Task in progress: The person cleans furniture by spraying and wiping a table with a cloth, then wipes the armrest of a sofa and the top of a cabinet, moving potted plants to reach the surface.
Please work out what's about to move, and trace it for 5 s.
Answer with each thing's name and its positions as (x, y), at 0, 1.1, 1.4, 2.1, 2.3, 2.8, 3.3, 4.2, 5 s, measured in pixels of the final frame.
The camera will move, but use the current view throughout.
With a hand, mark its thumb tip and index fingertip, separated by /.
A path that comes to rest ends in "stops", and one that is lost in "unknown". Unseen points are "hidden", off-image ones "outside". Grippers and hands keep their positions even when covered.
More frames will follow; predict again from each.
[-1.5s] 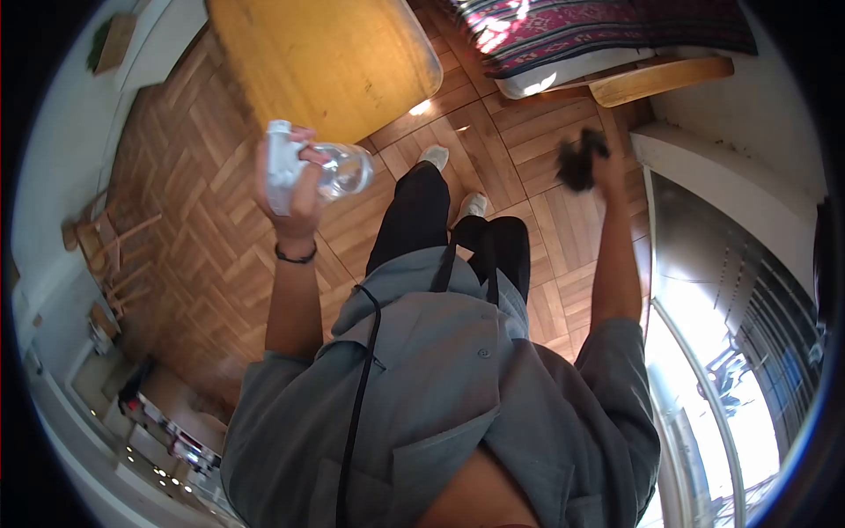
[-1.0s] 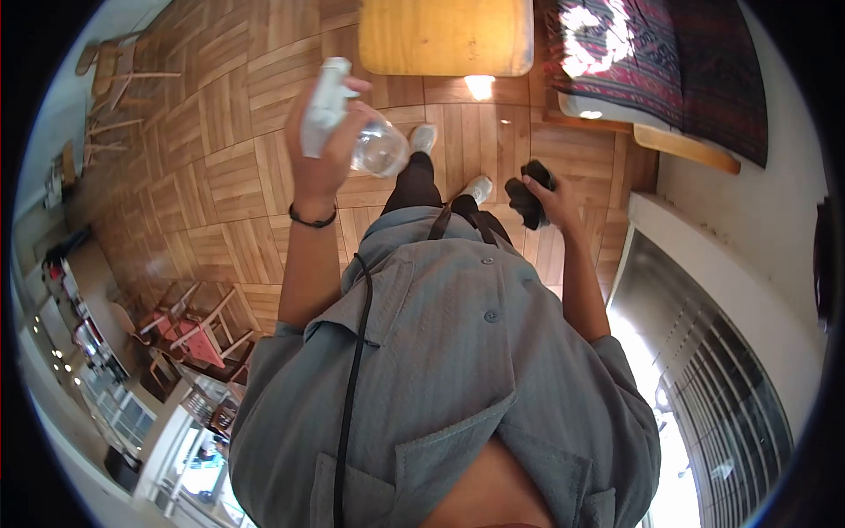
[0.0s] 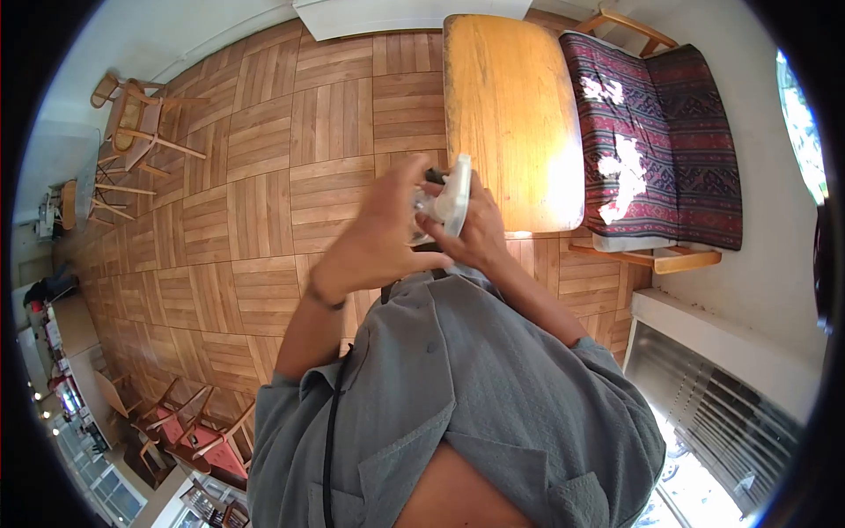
clear spray bottle with white trigger: (445, 202) outside outside outside outside outside outside outside outside
dark gray cleaning cloth: (433, 178) outside outside outside outside outside outside outside outside
left hand: (446, 250)/(426, 172) outside unknown
right hand: (426, 220)/(429, 193) outside outside outside outside outside outside outside/(602, 6) (632, 6)/(635, 17)

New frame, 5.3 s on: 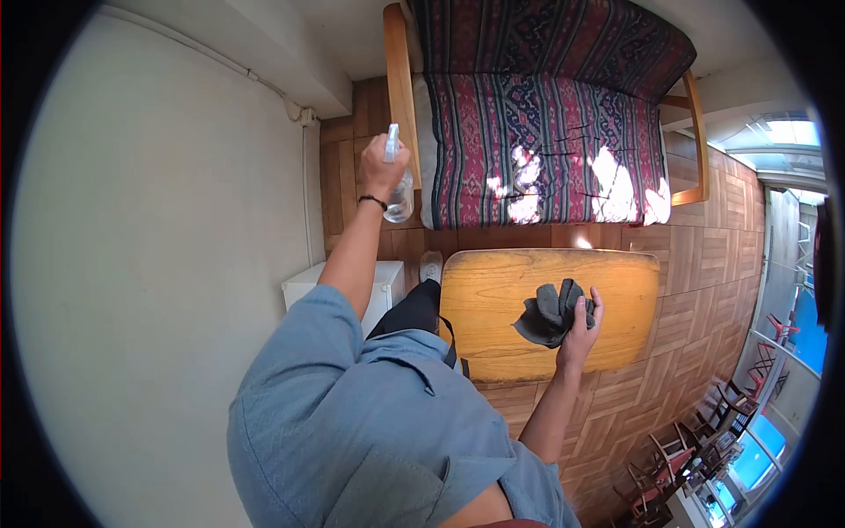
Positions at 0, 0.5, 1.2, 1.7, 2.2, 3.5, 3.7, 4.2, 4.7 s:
clear spray bottle with white trigger: (396, 178) (385, 200) (365, 104) (323, 89) (300, 111) (289, 120) (293, 121) (322, 164) (350, 204)
dark gray cleaning cloth: (551, 314) (551, 358) (494, 235) (398, 2) (378, 33) (376, 14) (376, 21) (394, 101) (409, 189)
left hand: (401, 148)/(397, 146) (389, 164)/(384, 158) (370, 78)/(367, 76) (327, 88)/(328, 81) (304, 111)/(303, 103) (292, 122)/(290, 114) (297, 124)/(295, 116) (324, 166)/(322, 158) (352, 204)/(350, 192)
right hand: (582, 299)/(591, 287) (587, 353)/(591, 342) (518, 234)/(510, 217) (401, 9)/outside (379, 40)/(381, 26) (379, 24)/(374, 10) (381, 30)/(379, 16) (395, 124)/(391, 106) (414, 216)/(409, 190)

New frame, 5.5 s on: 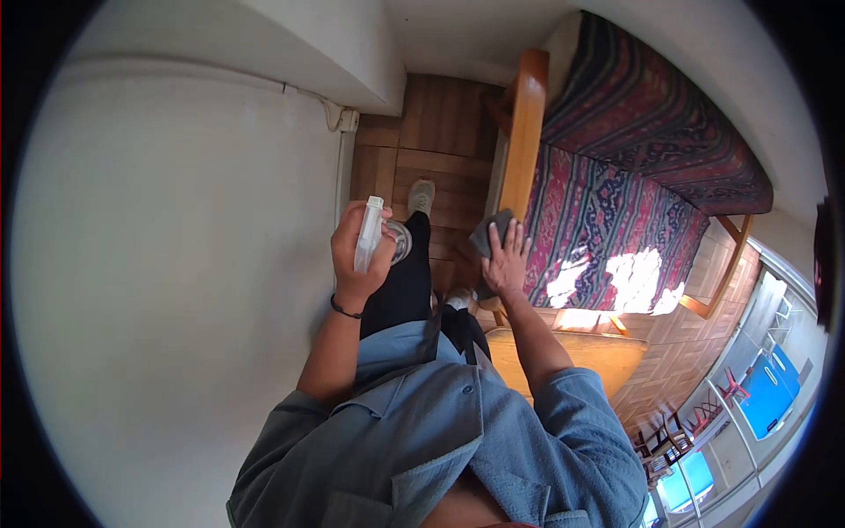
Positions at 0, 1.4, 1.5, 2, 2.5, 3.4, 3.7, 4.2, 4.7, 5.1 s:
clear spray bottle with white trigger: (382, 238) (432, 196) (428, 177) (448, 163) (425, 172) (416, 165) (410, 153) (383, 149) (360, 163) (363, 162)
dark gray cleaning cloth: (492, 234) (494, 285) (496, 287) (496, 315) (466, 276) (471, 284) (473, 267) (515, 104) (505, 107) (504, 37)
left hand: (386, 234)/(386, 218) (429, 190)/(442, 175) (425, 173)/(437, 161) (452, 157)/(461, 148) (430, 165)/(444, 155) (421, 159)/(434, 151) (414, 150)/(425, 142) (384, 146)/(392, 135) (360, 164)/(363, 153) (365, 163)/(367, 153)
right hand: (484, 256)/(493, 224) (477, 291)/(503, 282) (482, 290)/(503, 282) (497, 325)/(507, 317) (476, 290)/(485, 293) (468, 266)/(477, 278) (467, 250)/(480, 253) (498, 103)/(513, 89) (488, 103)/(491, 84) (504, 43)/(515, 25)

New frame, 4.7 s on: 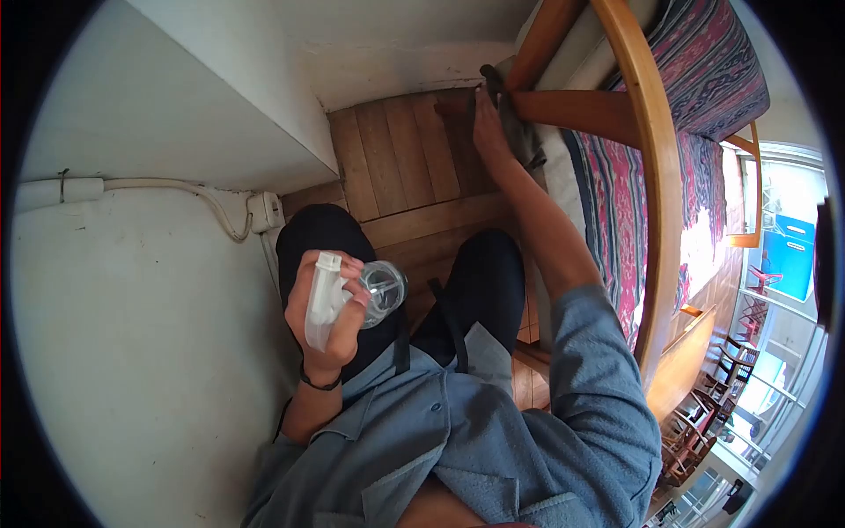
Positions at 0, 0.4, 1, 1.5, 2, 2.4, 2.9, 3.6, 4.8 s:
clear spray bottle with white trigger: (355, 296) (361, 291) (341, 288) (346, 301) (346, 306) (336, 304) (329, 295) (347, 278) (524, 248)
dark gray cleaning cloth: (512, 119) outside (529, 87) (461, 134) (537, 75) (468, 177) (525, 73) (547, 87) (664, 332)
left hand: (355, 297)/(353, 272) (364, 292)/(363, 270) (348, 289)/(345, 268) (344, 299)/(345, 272) (345, 303)/(347, 275) (337, 299)/(338, 270) (330, 293)/(329, 264) (348, 277)/(350, 249) (527, 229)/(541, 191)
right hand: (485, 122)/(481, 93) outside (509, 99)/(512, 89) (478, 138)/(480, 115) (504, 78)/(511, 75) (477, 158)/(475, 139) (510, 100)/(515, 86) (543, 114)/(549, 92) (636, 365)/(679, 348)

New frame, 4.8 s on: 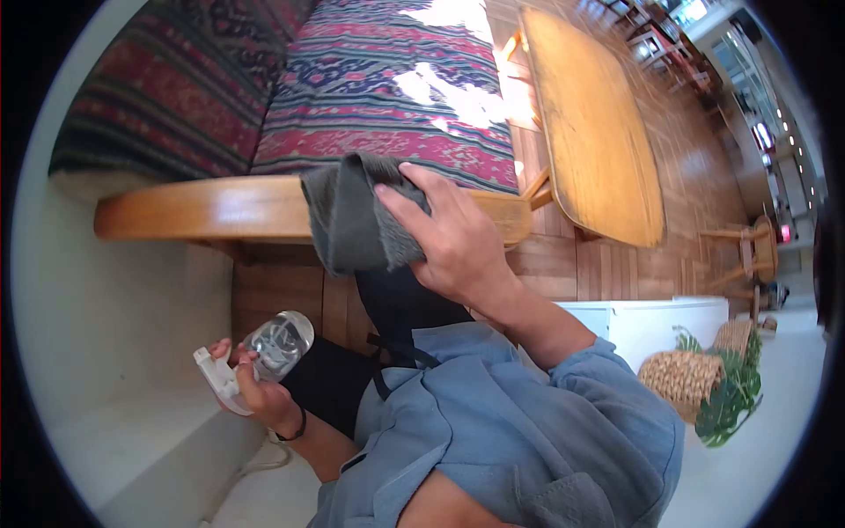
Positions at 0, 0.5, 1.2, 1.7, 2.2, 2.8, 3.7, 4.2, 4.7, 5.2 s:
clear spray bottle with white trigger: (259, 358) hidden hidden hidden hidden hidden hidden (776, 116) (772, 110) (756, 102)
dark gray cleaning cloth: (363, 214) (389, 191) (608, 290) (670, 326) (677, 257) (701, 228) (725, 274) (732, 215) (732, 203) (701, 125)
right hand: (409, 244)/(388, 190) (452, 226)/(416, 165) (607, 411)/(604, 408) (675, 346)/(664, 349) (687, 249)/(674, 265) (709, 232)/(698, 229) (728, 273)/(722, 275) (735, 218)/(731, 218) (736, 198)/(729, 201) (704, 125)/(698, 121)

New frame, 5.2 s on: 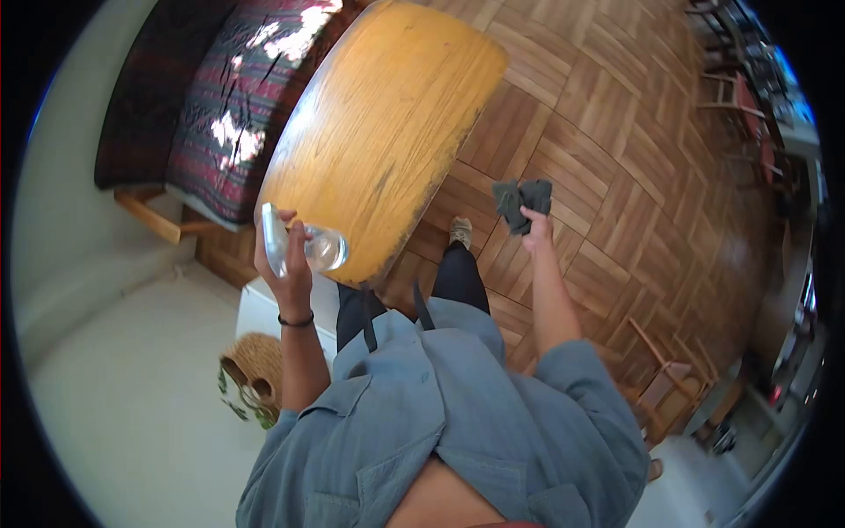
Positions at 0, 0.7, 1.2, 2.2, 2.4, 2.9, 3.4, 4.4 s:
clear spray bottle with white trigger: (302, 246) (496, 385) (528, 455) (493, 410) (473, 407) (433, 396) (411, 397) (511, 416)
dark gray cleaning cloth: (520, 203) (502, 223) (496, 335) (486, 335) (483, 329) (470, 323) (444, 317) (458, 406)
left hand: (295, 224)/(291, 213) (484, 372)/(476, 371) (518, 456)/(515, 458) (488, 410)/(487, 412) (471, 406)/(469, 409) (433, 393)/(430, 397) (411, 395)/(405, 396) (508, 413)/(505, 417)
right hand: (521, 205)/(525, 193) (506, 221)/(497, 208) (496, 335)/(486, 328) (484, 337)/(477, 332) (481, 331)/(475, 326) (467, 323)/(460, 318) (446, 319)/(436, 313) (467, 396)/(449, 412)

